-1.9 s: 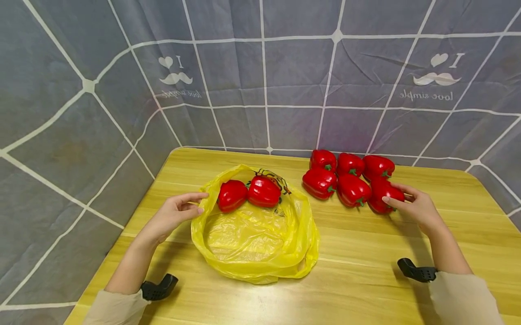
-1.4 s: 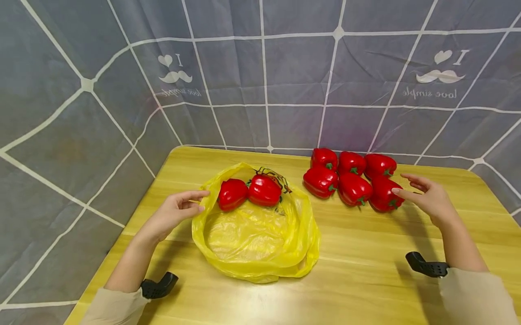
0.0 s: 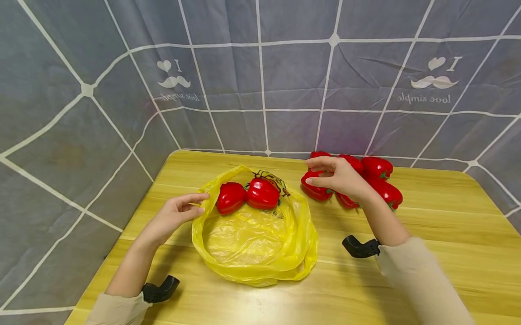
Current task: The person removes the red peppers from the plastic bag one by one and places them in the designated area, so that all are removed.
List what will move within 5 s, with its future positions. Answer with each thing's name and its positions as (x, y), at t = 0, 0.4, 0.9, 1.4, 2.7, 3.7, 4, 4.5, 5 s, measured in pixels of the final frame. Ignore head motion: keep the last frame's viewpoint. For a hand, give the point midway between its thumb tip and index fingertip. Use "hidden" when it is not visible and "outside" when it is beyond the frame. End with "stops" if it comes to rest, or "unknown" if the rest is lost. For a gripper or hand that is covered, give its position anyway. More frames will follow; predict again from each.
red bell pepper: (263, 193) (263, 193) (263, 193) (260, 193) (256, 200) (257, 213) (258, 213) (261, 209) (263, 202)
right hand: (303, 173) (276, 179) (253, 193) (254, 196) (250, 206) (252, 218) (253, 218) (256, 213) (263, 205)

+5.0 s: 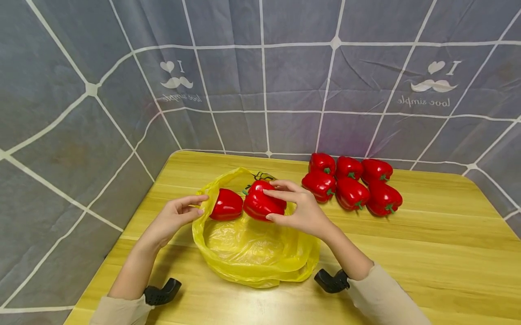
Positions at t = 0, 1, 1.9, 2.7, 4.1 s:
red bell pepper: (265, 201) (294, 198) (335, 202) (337, 216) (332, 214)
right hand: (264, 205) (294, 200) (333, 203) (335, 217) (329, 219)

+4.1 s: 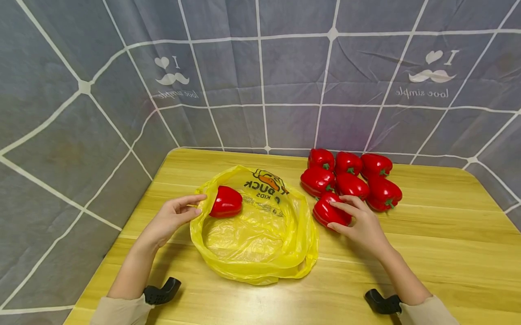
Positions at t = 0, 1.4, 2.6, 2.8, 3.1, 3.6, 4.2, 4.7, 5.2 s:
right hand: (329, 215) (333, 216) (314, 200) (302, 196) (290, 193) (260, 189) (232, 197) (225, 198) (222, 202)

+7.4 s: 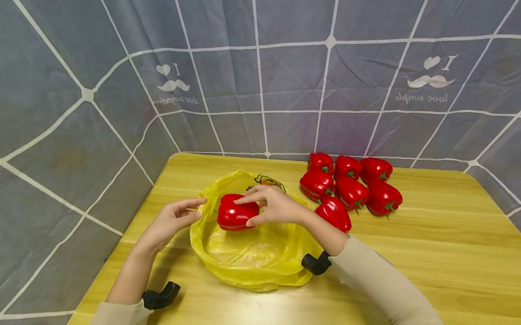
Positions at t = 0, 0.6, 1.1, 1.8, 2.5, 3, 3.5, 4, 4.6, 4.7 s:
red bell pepper: (238, 212) (252, 211) (266, 209) (293, 204) (323, 199) (347, 199) (362, 201) (376, 203) (380, 212) (380, 213)
right hand: (238, 214) (255, 214) (269, 213) (298, 210) (330, 204) (355, 203) (369, 205) (384, 207) (387, 216) (387, 217)

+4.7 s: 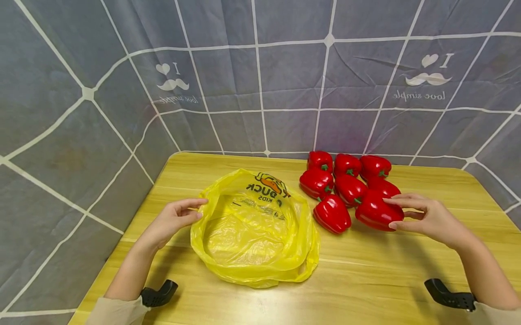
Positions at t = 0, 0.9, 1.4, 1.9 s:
red bell pepper: (379, 210) (376, 220) stops
right hand: (386, 214) (382, 223) (378, 224) (377, 225)

